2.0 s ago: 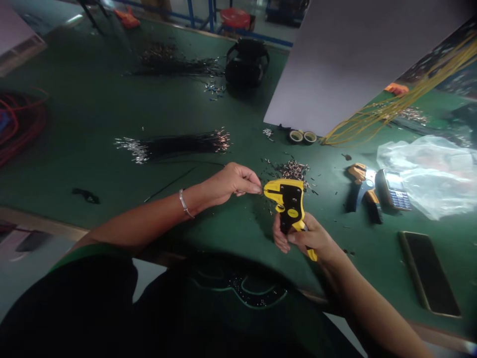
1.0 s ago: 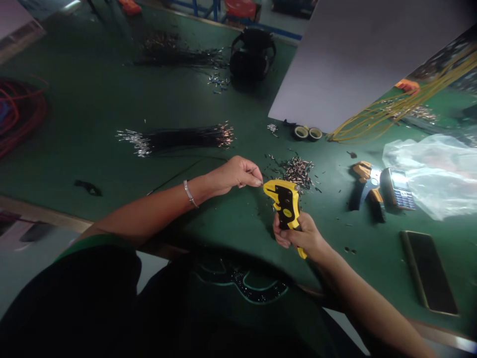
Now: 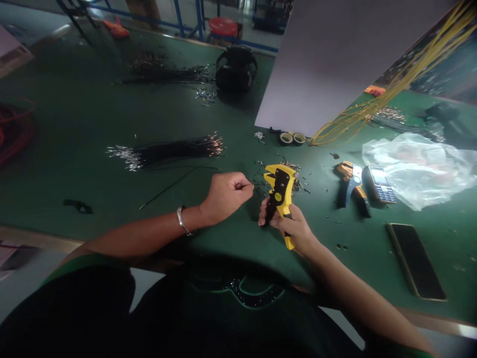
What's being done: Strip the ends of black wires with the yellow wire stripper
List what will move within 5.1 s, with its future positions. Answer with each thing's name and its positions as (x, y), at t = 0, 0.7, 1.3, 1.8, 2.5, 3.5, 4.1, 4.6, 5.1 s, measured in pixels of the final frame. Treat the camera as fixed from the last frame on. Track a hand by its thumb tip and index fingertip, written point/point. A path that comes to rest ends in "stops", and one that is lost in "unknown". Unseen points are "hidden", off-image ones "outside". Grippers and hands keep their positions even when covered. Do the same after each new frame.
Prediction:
yellow wire stripper: (281, 191) (271, 190) (274, 191) (263, 202) (261, 205) (265, 197) (270, 199) stops
short black wire: (250, 186) (251, 191) (252, 195) (244, 197) hidden (256, 196) stops
left hand: (248, 187)/(248, 194) (248, 193)/(251, 199) (256, 198)/(261, 204) (266, 207)/(264, 209) (267, 211)/(261, 206) (261, 202)/(255, 203) stops
right hand: (271, 222)/(266, 205) (262, 221)/(257, 204) (266, 217)/(267, 204) (269, 218)/(270, 198) (269, 217)/(270, 199) (266, 219)/(264, 214) (261, 222)/(262, 216) stops

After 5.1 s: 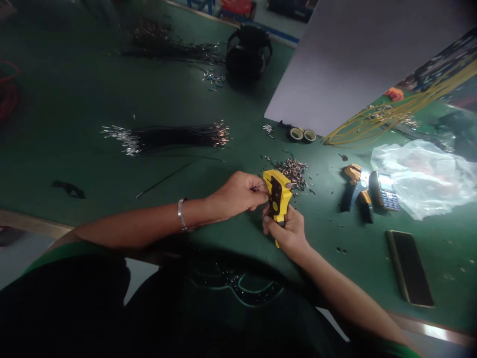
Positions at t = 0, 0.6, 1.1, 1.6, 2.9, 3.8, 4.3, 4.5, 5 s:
yellow wire stripper: (278, 199) (282, 197) (284, 198) (282, 197) (282, 191) (276, 192) (277, 191) (274, 192) (266, 199)
short black wire: (264, 193) (263, 194) (263, 196) (263, 195) (255, 181) (259, 165) (256, 170) (264, 180) (257, 193)
left hand: (267, 199)/(263, 204) (266, 198)/(264, 204) (265, 201)/(264, 209) (263, 201)/(265, 208) (257, 204)/(266, 197) (267, 169)/(272, 182) (265, 179)/(266, 185) (272, 189)/(266, 200) (269, 205)/(262, 208)

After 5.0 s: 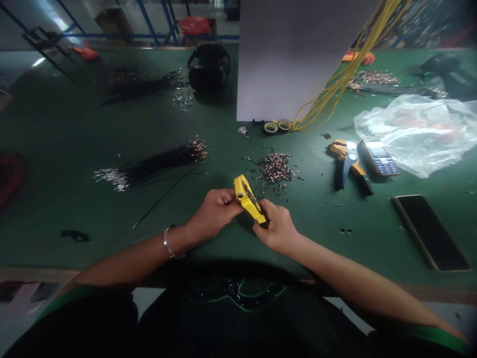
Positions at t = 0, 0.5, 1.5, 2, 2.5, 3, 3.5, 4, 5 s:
yellow wire stripper: (250, 201) (245, 203) (243, 204) (267, 186) (265, 189) (263, 189) (275, 183) (273, 186) (277, 187)
short black wire: (234, 199) hidden hidden (236, 199) (239, 201) (237, 197) (252, 214) (257, 223) (260, 222)
left hand: (248, 208)/(242, 212) (240, 213)/(233, 214) (236, 209)/(240, 211) (239, 200)/(236, 205) (245, 199)/(239, 204) (240, 198)/(240, 202) (246, 216)/(253, 223) (258, 226)/(260, 228) (260, 223)/(263, 224)
right hand: (259, 222)/(261, 219) (258, 221)/(259, 218) (259, 221)/(259, 217) (270, 211)/(270, 206) (267, 221)/(254, 206) (267, 222)/(252, 208) (261, 217)/(259, 201) (265, 221)/(260, 211) (267, 225)/(265, 216)

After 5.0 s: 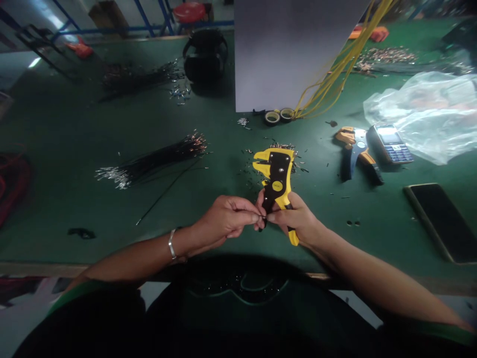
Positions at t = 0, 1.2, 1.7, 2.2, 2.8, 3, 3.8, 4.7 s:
yellow wire stripper: (278, 180) (262, 192) (264, 189) (261, 197) (254, 217) (253, 218) (251, 218) (251, 204)
short black wire: (261, 217) (239, 184) (245, 194) (250, 202) hidden hidden hidden hidden
left hand: (261, 218)/(264, 219) (238, 187)/(239, 188) (245, 195)/(246, 204) (250, 205)/(252, 209) (247, 213)/(240, 222) (246, 217)/(239, 225) (243, 215)/(239, 222) (250, 213)/(243, 214)
right hand: (268, 219)/(266, 210) (258, 228)/(252, 209) (258, 225)/(250, 206) (262, 225)/(256, 214) (266, 224)/(258, 213) (266, 225)/(258, 215) (264, 223)/(259, 219) (260, 219)/(257, 213)

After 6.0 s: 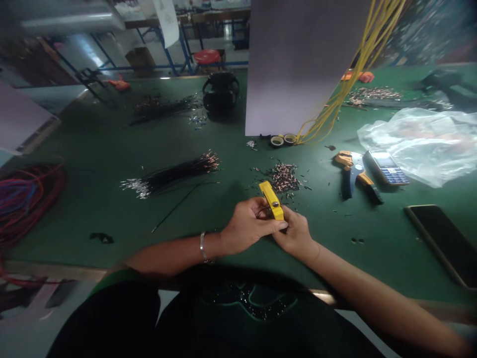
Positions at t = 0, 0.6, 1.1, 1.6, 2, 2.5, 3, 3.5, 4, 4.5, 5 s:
yellow wire stripper: (272, 202) (274, 199) (276, 198) (278, 196) (281, 196) (273, 197) (260, 198) (274, 188) (271, 188) (290, 181) (294, 180)
short black wire: hidden hidden hidden hidden (264, 202) (262, 201) (252, 204) (234, 212) (242, 205) (255, 202) (258, 204)
left hand: (290, 229)/(278, 213) (287, 219)/(280, 210) (286, 218)/(281, 210) (287, 216)/(280, 208) (269, 205)/(269, 207) (264, 204)/(267, 207) (255, 207)/(256, 208) (236, 211)/(235, 213) (245, 206)/(242, 211) (258, 200)/(255, 206) (260, 204)/(259, 210)
right hand: (273, 223)/(276, 224) (274, 222)/(276, 222) (274, 221)/(278, 224) (276, 219)/(277, 223) (269, 214)/(275, 220) (268, 218)/(268, 213) (267, 220)/(264, 217) (273, 212)/(272, 207) (274, 215)/(271, 206) (288, 213)/(276, 197) (291, 214)/(276, 193)

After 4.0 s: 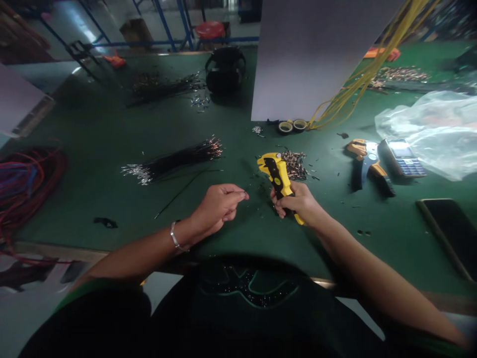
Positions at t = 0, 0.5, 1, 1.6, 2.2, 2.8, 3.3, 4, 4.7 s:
yellow wire stripper: (277, 177) (299, 170) (304, 168) (304, 167) (289, 179) (282, 183) (289, 182) (287, 187) (287, 190)
short black wire: (246, 194) (261, 191) (264, 192) (261, 191) (261, 185) (266, 189) (253, 172) (257, 173) (257, 177)
left hand: (249, 195)/(247, 200) (263, 189)/(261, 195) (266, 193)/(265, 199) (264, 191)/(262, 196) (263, 184)/(261, 191) (266, 188)/(268, 194) (253, 172)/(254, 176) (254, 176)/(259, 178) (254, 177)/(258, 179)
right hand: (279, 204)/(276, 195) (294, 203)/(282, 186) (299, 204)/(284, 182) (299, 202)/(286, 182) (288, 212)/(273, 192) (281, 214)/(269, 195) (286, 213)/(273, 193) (291, 223)/(270, 204) (287, 224)/(270, 209)

